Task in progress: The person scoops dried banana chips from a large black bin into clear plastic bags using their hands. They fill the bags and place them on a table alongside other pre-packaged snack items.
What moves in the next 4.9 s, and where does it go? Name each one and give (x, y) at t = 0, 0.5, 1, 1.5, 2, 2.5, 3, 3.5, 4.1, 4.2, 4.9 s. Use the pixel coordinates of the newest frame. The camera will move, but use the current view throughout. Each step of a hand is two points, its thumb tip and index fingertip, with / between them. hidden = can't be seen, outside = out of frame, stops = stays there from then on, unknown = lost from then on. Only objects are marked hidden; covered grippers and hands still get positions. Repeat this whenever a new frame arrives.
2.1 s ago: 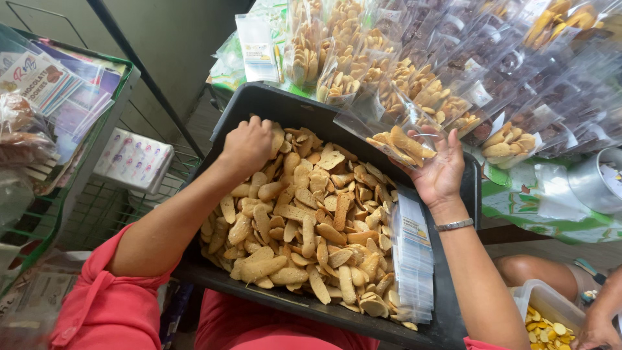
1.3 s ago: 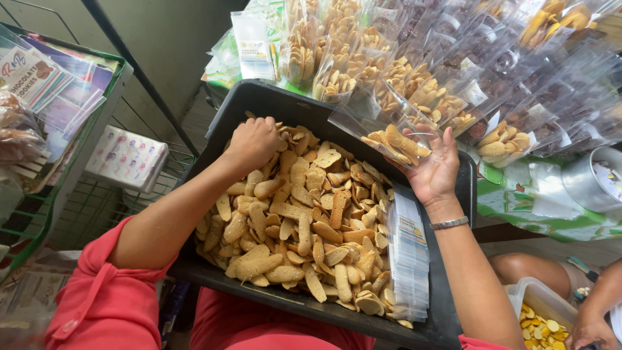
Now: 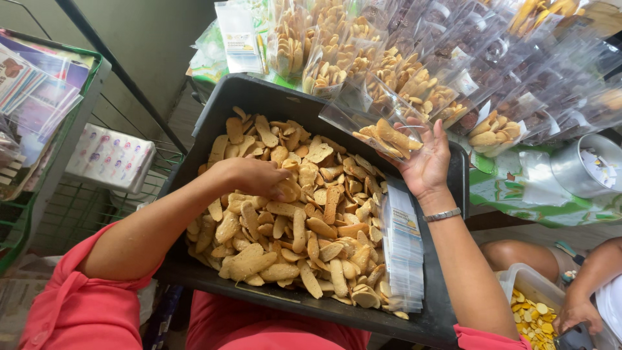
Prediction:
clear plastic bag of chips: (376, 127) (381, 130) (382, 130) (397, 123) (390, 122) (377, 128) (362, 144) (357, 146) (357, 148) (359, 151) (367, 147)
handful of golden chips: (286, 189) (334, 194) (322, 196) (333, 145) (308, 90) (324, 106) (340, 136) (351, 139) hidden hidden hidden
left hand: (285, 201)/(290, 176) (328, 224)/(342, 212) (322, 223)/(338, 201) (330, 153)/(345, 132) (305, 84)/(311, 66) (320, 112)/(328, 93) (337, 143)/(338, 124) (334, 135)/(347, 130) (338, 160)/(346, 129) (340, 166)/(343, 140) (347, 169)/(346, 162)
right hand: (443, 123)/(410, 121) (447, 124)/(414, 123) (449, 125)/(415, 123) (462, 126)/(429, 123) (456, 124)/(424, 120) (444, 125)/(411, 121) (423, 128)/(384, 129) (417, 132)/(375, 126) (409, 137)/(381, 126) (414, 137)/(386, 126) (429, 140)/(401, 124)

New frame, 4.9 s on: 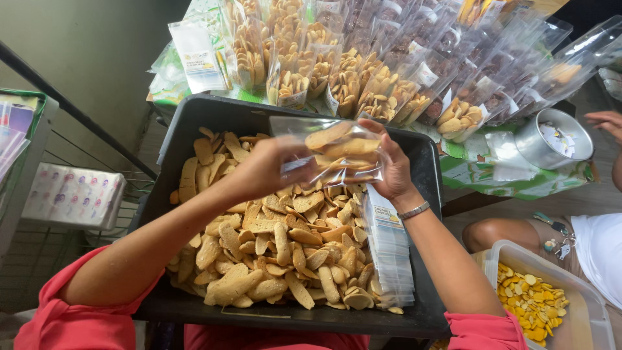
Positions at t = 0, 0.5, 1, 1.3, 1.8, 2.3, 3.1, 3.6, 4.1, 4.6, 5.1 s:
clear plastic bag of chips: (330, 151) (323, 162) (346, 124) (342, 128) (342, 131) (338, 131) stops
handful of golden chips: hidden hidden hidden hidden (269, 181) (282, 184) (272, 163) (277, 134) (275, 155) (283, 178) (281, 181)
left hand: (314, 175)/(313, 168) (312, 166)/(322, 163) (228, 171)/(239, 148) (240, 172)/(236, 174) (264, 200)/(267, 158) (282, 206)/(287, 160) (278, 175)/(281, 146) (278, 134)/(280, 133) (278, 165)/(282, 139) (276, 178)/(287, 164) (275, 196)/(286, 173)
right hand: (387, 136)/(361, 124) (379, 141)/(346, 130) (410, 120)/(379, 107) (408, 121)/(376, 109) (403, 122)/(373, 111) (401, 123)/(372, 113) stops

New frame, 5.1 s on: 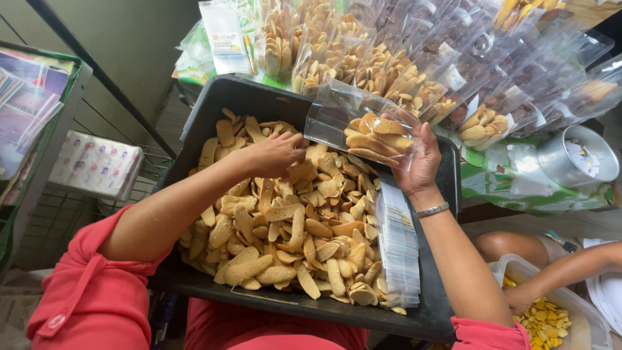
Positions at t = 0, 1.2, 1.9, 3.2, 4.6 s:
clear plastic bag of chips: (363, 126) (363, 125) (363, 125) (332, 163) (379, 118)
handful of golden chips: (299, 167) hidden (308, 109) (339, 166) hidden
left hand: (291, 182)/(305, 161) (300, 164)/(286, 139) (307, 124)/(312, 83) (334, 173)/(334, 168) (290, 171)/(296, 153)
right hand: (432, 123)/(400, 111) (432, 123)/(400, 110) (432, 123)/(402, 112) (379, 136)/(346, 146) (426, 122)/(398, 116)

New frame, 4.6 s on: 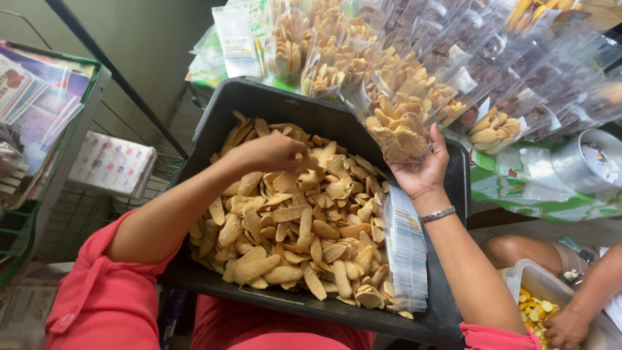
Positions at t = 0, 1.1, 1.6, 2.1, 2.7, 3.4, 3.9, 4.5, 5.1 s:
clear plastic bag of chips: (391, 122) (389, 123) (386, 123) (387, 120) (389, 125) (389, 121) (383, 131) (362, 152) (360, 154)
handful of golden chips: hidden hidden (299, 170) (296, 167) (306, 185) (314, 179) (311, 89) (350, 157) (357, 153)
left hand: (301, 172)/(308, 155) (320, 190)/(317, 179) (298, 182)/(296, 165) (299, 176)/(281, 162) (299, 193)/(306, 178) (310, 193)/(329, 178) (306, 98)/(313, 75) (341, 157)/(348, 140) (337, 152)/(345, 145)
right hand: (438, 126)/(410, 120) (437, 129)/(409, 123) (434, 126)/(406, 120) (434, 127)/(406, 120) (436, 128)/(408, 121) (437, 127)/(409, 119) (442, 126)/(403, 121) (410, 135)/(393, 129) (408, 137)/(395, 127)

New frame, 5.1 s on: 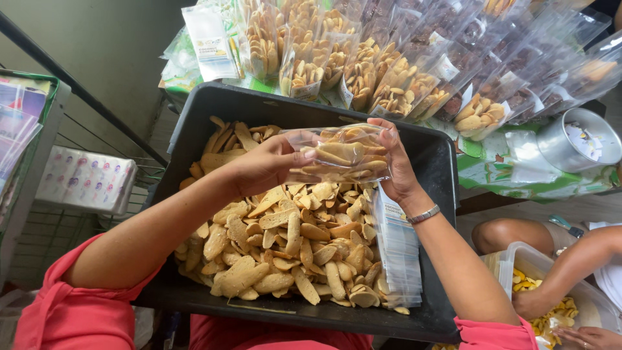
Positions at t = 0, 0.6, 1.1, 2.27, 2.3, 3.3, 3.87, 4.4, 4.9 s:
clear plastic bag of chips: (337, 154) (337, 165) (331, 162) (339, 151) (337, 154) (326, 162) (321, 170) (320, 170) (326, 173)
left hand: (311, 155)/(320, 146) (321, 196)/(343, 168) (323, 182)/(335, 166) (309, 161)/(323, 145) (311, 165)/(326, 149) (308, 190)/(312, 176) (316, 178)/(316, 177) (315, 192)/(316, 185) (320, 197)/(307, 187)
right hand: (384, 132)/(371, 122) (399, 127)/(371, 123) (383, 130)/(340, 144) (411, 128)/(360, 122) (412, 128)/(361, 120) (369, 137)/(330, 156) (370, 142)/(317, 163) (355, 150)/(324, 155) (354, 149)/(327, 157)

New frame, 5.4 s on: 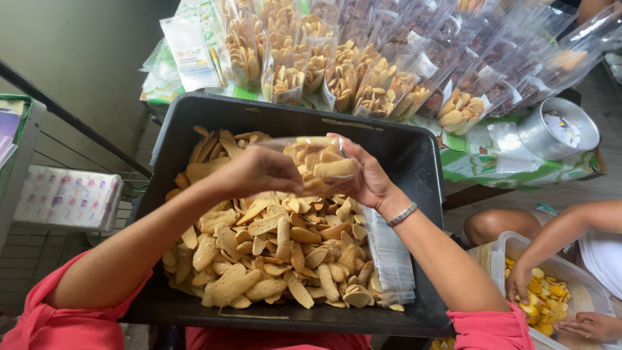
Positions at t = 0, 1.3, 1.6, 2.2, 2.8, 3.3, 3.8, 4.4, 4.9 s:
clear plastic bag of chips: (311, 165) (311, 163) (310, 169) (301, 160) (317, 142) (315, 145) (310, 161) (312, 166) (353, 126)
left hand: (296, 188)/(295, 186) (292, 171)/(291, 165) (304, 183)/(298, 182) (294, 151)/(292, 152) (267, 139)/(279, 132) (259, 138)/(267, 136) (295, 167)/(292, 163) (291, 158)/(304, 157) (260, 180)/(260, 170)
right hand: (347, 142)/(324, 139) (363, 129)/(314, 145) (373, 131)/(327, 132) (341, 161)/(334, 133) (368, 143)/(353, 116) (386, 127)/(346, 118) (369, 133)/(327, 130) (344, 145)/(324, 138) (396, 115)/(365, 113)

